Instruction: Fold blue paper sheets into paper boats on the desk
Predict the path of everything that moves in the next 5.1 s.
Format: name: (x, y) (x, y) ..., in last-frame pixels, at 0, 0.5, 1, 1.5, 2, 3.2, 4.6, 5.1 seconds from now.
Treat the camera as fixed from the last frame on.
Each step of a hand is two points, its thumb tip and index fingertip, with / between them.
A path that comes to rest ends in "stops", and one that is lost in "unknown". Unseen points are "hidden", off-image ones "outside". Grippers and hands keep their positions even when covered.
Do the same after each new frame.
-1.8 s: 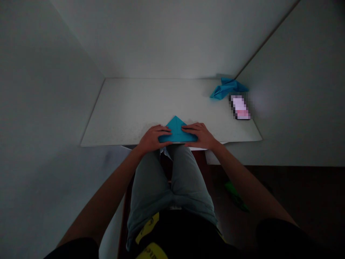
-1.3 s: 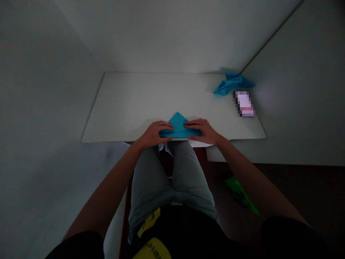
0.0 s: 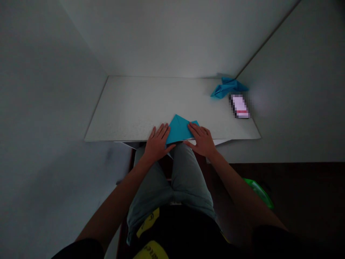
blue folded paper boat: (179, 129) (181, 121) (178, 130) (179, 135) (179, 134) (181, 132) (179, 128) (178, 121)
left hand: (172, 143)/(171, 128) (168, 120)/(166, 120) (167, 138)/(169, 129) (165, 136)/(168, 133) (167, 128)/(164, 130) (166, 132)/(168, 130) (165, 128)/(166, 126) (165, 125)/(163, 121)
right hand: (184, 142)/(186, 125) (194, 121)/(195, 118) (193, 131)/(187, 127) (195, 141)/(189, 133) (195, 137)/(192, 136) (196, 129)/(192, 127) (196, 130)/(194, 130) (192, 124)/(195, 118)

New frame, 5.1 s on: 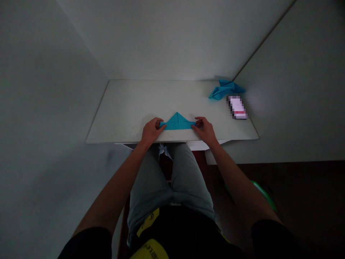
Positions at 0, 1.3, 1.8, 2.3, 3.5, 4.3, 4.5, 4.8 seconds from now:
blue folded paper boat: (177, 122) (179, 122) (179, 123) (179, 124) (177, 125) (180, 133) (181, 126) (182, 117)
left hand: (164, 126)/(163, 122) (168, 129)/(166, 123) (167, 128)/(165, 125) (167, 128)/(166, 124) (167, 129)/(160, 128) (167, 139)/(168, 140) (169, 128)/(169, 129) (171, 120)/(168, 121)
right hand: (191, 125)/(194, 119) (189, 126)/(190, 124) (191, 127)/(192, 122) (190, 128)/(190, 125) (188, 128)/(196, 124) (192, 140)/(191, 134) (195, 129)/(196, 123) (195, 116)/(196, 113)

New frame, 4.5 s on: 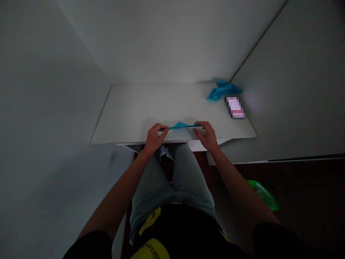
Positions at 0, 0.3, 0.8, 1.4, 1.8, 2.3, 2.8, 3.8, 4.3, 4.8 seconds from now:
blue folded paper boat: (181, 126) (181, 118) (180, 118) (181, 118) (180, 111) (185, 112) (179, 115) (181, 126) (182, 129) (183, 135)
left hand: (169, 129)/(168, 130) (170, 121)/(167, 122) (165, 116)/(162, 115) (164, 117)/(161, 117) (165, 118)/(163, 117) (169, 121)/(165, 119) (169, 122)/(166, 119) (173, 130)/(175, 125) (174, 125)/(175, 123) (180, 145)/(183, 130)
right hand: (194, 129)/(195, 123) (193, 116)/(195, 113) (195, 115)/(196, 111) (198, 115)/(201, 111) (195, 113)/(198, 110) (195, 109)/(201, 105) (190, 112)/(195, 106) (188, 130)/(184, 127) (190, 125)/(189, 121) (187, 144)/(184, 130)

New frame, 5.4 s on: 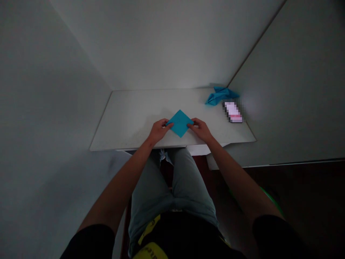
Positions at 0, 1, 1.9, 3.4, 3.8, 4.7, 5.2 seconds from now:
blue folded paper boat: (180, 123) (179, 134) (175, 117) (180, 119) (180, 120) (174, 120) (175, 123)
left hand: (173, 125)/(172, 125) (176, 145)/(174, 132) (170, 121)/(168, 116) (173, 124)/(174, 119) (174, 126)/(175, 121) (170, 124)/(171, 122) (172, 121)/(173, 122)
right hand: (187, 125)/(187, 125) (183, 137)/(182, 129) (178, 122)/(181, 118) (177, 125)/(179, 112) (177, 126)/(178, 113) (181, 120)/(179, 120) (179, 121)/(180, 123)

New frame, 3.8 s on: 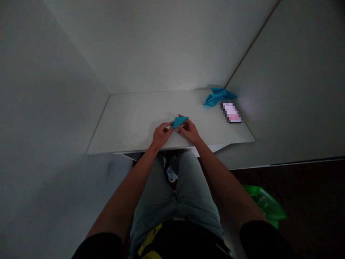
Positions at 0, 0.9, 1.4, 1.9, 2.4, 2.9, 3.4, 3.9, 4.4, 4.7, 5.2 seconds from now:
blue folded paper boat: (179, 122) (173, 121) (174, 125) (173, 123) (175, 119) (175, 125) (175, 124) (177, 128) (218, 109) (220, 113) (219, 112)
left hand: (173, 128)/(174, 122) (169, 126)/(171, 124) (171, 123)/(172, 124) (166, 122)/(167, 123) (163, 119)/(161, 124) (172, 126)/(168, 127) (156, 118)/(162, 123) (160, 119)/(164, 123) (165, 120)/(168, 125) (168, 121)/(168, 126) (169, 123)/(169, 126)
right hand: (176, 127)/(177, 115) (180, 122)/(178, 122) (179, 122)/(179, 125) (180, 121)/(180, 122) (186, 117)/(189, 122) (178, 126)/(183, 125) (190, 116)/(185, 124) (192, 136)/(189, 135) (219, 121)/(217, 115) (219, 122)/(221, 114) (200, 112)/(199, 107)

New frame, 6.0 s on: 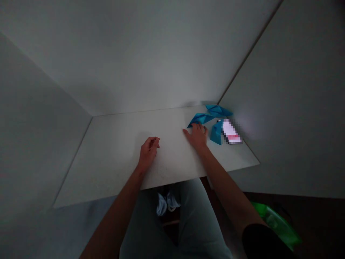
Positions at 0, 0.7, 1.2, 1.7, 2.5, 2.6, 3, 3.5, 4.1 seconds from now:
blue folded paper boat: (200, 119) (163, 130) (163, 128) (160, 130) (158, 127) (160, 125) (160, 123) (162, 119) (161, 122)
left hand: (158, 139)/(159, 140) (159, 128)/(160, 126) (160, 122)/(157, 121) (161, 123)/(159, 121) (154, 115)/(153, 120) (154, 116)/(153, 120) (146, 112)/(147, 118) (156, 117)/(151, 114) (157, 117)/(158, 117)
right hand: (184, 130)/(189, 125) (166, 123)/(169, 123) (165, 122)/(166, 122) (163, 126)/(162, 119) (163, 130)/(160, 120) (164, 127)/(162, 118) (167, 122)/(165, 116) (163, 123)/(167, 110) (167, 118)/(172, 109)

